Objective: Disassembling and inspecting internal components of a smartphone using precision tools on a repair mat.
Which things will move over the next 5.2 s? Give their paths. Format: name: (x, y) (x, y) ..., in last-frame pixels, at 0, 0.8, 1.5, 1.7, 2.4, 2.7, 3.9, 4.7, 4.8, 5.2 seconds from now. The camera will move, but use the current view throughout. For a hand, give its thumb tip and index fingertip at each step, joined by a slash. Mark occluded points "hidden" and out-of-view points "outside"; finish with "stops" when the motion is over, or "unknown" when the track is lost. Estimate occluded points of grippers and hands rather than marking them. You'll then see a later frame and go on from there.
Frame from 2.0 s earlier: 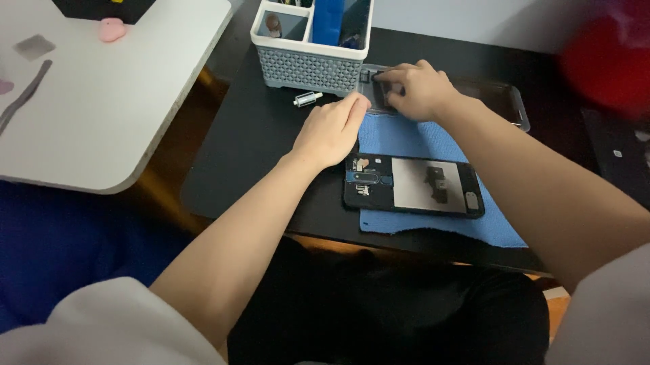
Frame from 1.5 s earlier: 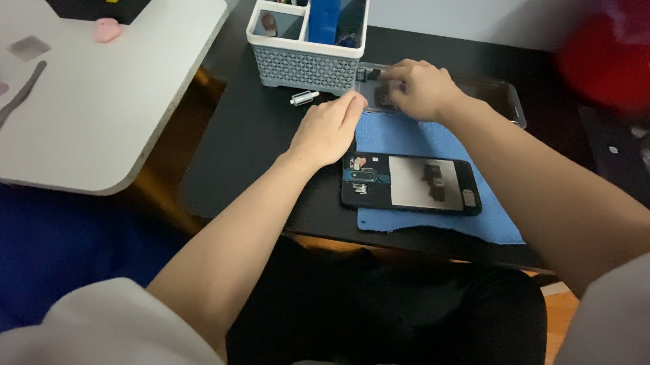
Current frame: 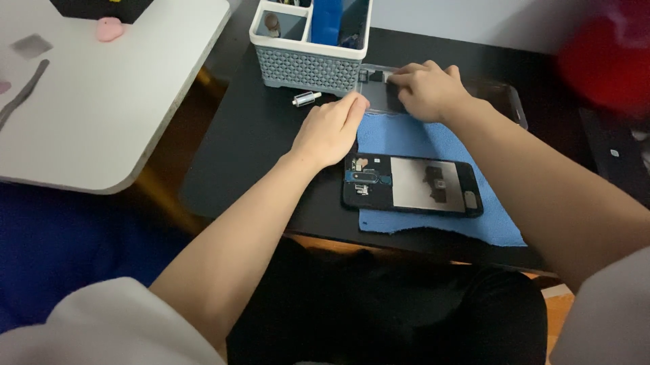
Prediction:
opened black smartphone: (412, 186) (412, 186) (416, 190) (415, 190) (409, 189) (411, 190) (421, 181) (435, 164) stops
left hand: (359, 99)/(366, 113) (360, 115)/(368, 114) (400, 158)/(392, 154) (410, 195)/(397, 157) (399, 215)/(395, 165) (407, 204)/(395, 167) (372, 177)/(391, 163) (393, 148)/(392, 131) (392, 148)/(390, 133) (387, 144)/(392, 133)
right hand: (402, 86)/(388, 78) (409, 143)/(407, 119) (404, 221)/(417, 156) (406, 219)/(421, 159) (406, 219)/(416, 171) (406, 220)/(423, 183) (413, 194)/(419, 169) (463, 171)/(454, 161) (465, 170)/(461, 171) (469, 173)/(473, 187)

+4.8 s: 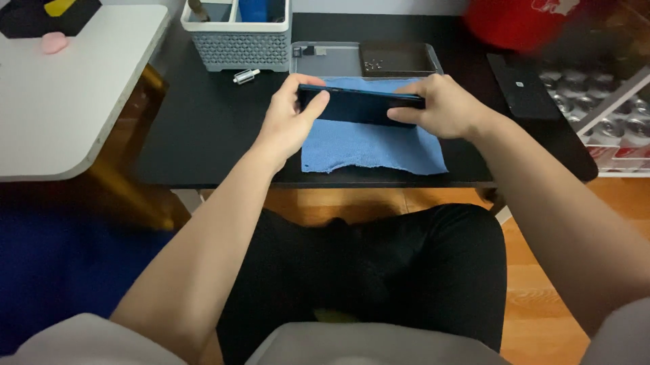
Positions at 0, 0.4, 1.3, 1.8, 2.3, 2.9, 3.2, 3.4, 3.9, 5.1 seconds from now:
left hand: (321, 97)/(319, 86) (317, 95)/(321, 87) (303, 95)/(321, 93) (298, 92)/(321, 92) (300, 94)/(322, 91) (303, 87)/(317, 84) (319, 89)/(322, 82) (321, 90)/(318, 71) (334, 92)/(306, 70) (340, 89)/(316, 77)
right hand: (391, 111)/(389, 114) (393, 111)/(398, 123) (394, 113)/(394, 120) (394, 113)/(391, 116) (393, 112)/(393, 118) (391, 110)/(399, 121) (391, 110)/(400, 122) (390, 111)/(404, 122) (393, 111)/(391, 95) (385, 110)/(384, 95)

